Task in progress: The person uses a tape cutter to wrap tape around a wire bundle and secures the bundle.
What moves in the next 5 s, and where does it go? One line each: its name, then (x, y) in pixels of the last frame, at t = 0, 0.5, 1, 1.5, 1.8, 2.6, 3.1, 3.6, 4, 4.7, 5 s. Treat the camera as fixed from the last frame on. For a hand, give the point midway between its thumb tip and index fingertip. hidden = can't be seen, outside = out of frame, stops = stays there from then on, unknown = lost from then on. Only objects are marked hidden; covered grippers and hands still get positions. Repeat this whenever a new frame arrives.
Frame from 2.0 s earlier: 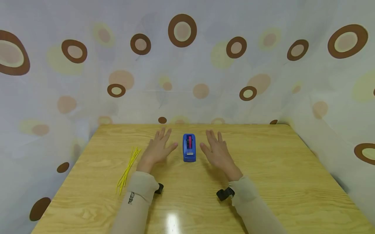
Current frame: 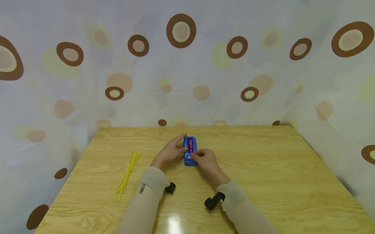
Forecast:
clear tape strip: hidden hidden hidden hidden hidden (191, 157) (191, 159) (191, 161) (192, 162) (192, 165) (192, 166)
right hand: (196, 153) (196, 153) (195, 152) (195, 152) (196, 153) (196, 159) (195, 161) (195, 165) (195, 167) (196, 171) (197, 173)

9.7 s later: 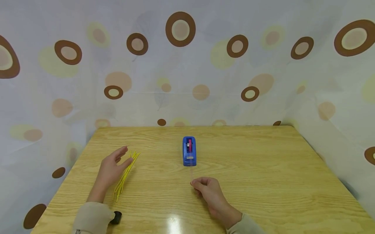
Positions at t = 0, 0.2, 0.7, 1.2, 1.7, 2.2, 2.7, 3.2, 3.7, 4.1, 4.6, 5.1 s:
yellow wire bundle: (125, 174) (125, 174) (125, 174) (126, 173) (126, 173) (124, 172) (123, 172) (121, 169) (121, 167) (126, 165) (132, 165) (139, 167)
left hand: (137, 151) (135, 153) (134, 160) (134, 167) (134, 168) (133, 168) (133, 167) (132, 164) (132, 162) (138, 162) (144, 162) (150, 165)

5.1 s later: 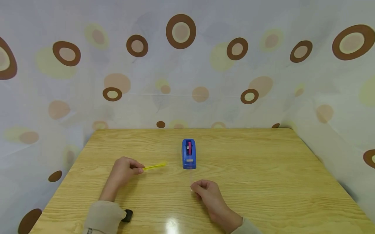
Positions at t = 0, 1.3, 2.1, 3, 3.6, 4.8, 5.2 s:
yellow wire bundle: (138, 170) (153, 175) (162, 174) (169, 174) (174, 175) (182, 176) (183, 178)
left hand: (149, 167) (162, 172) (171, 172) (178, 172) (182, 173) (189, 175) (190, 176)

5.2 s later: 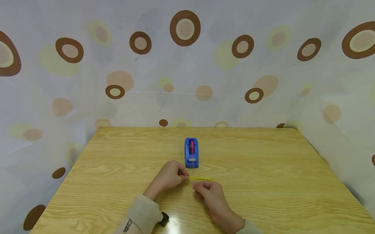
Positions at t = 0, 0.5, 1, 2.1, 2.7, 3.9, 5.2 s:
yellow wire bundle: (186, 177) (187, 179) (188, 181) (190, 183) stops
left hand: (192, 176) (193, 178) (194, 179) (195, 182) stops
right hand: (197, 184) (197, 183) (197, 183) (198, 183) (198, 182) (197, 187) (199, 194)

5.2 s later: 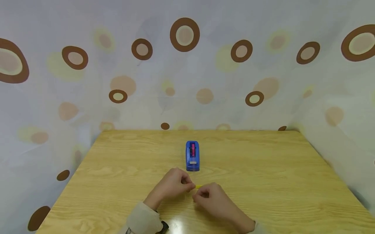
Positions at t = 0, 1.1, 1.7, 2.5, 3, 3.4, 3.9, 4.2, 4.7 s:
right hand: (199, 196) (201, 175) (200, 182) (199, 185) (199, 185) (199, 185) (199, 184) (199, 183) (201, 182)

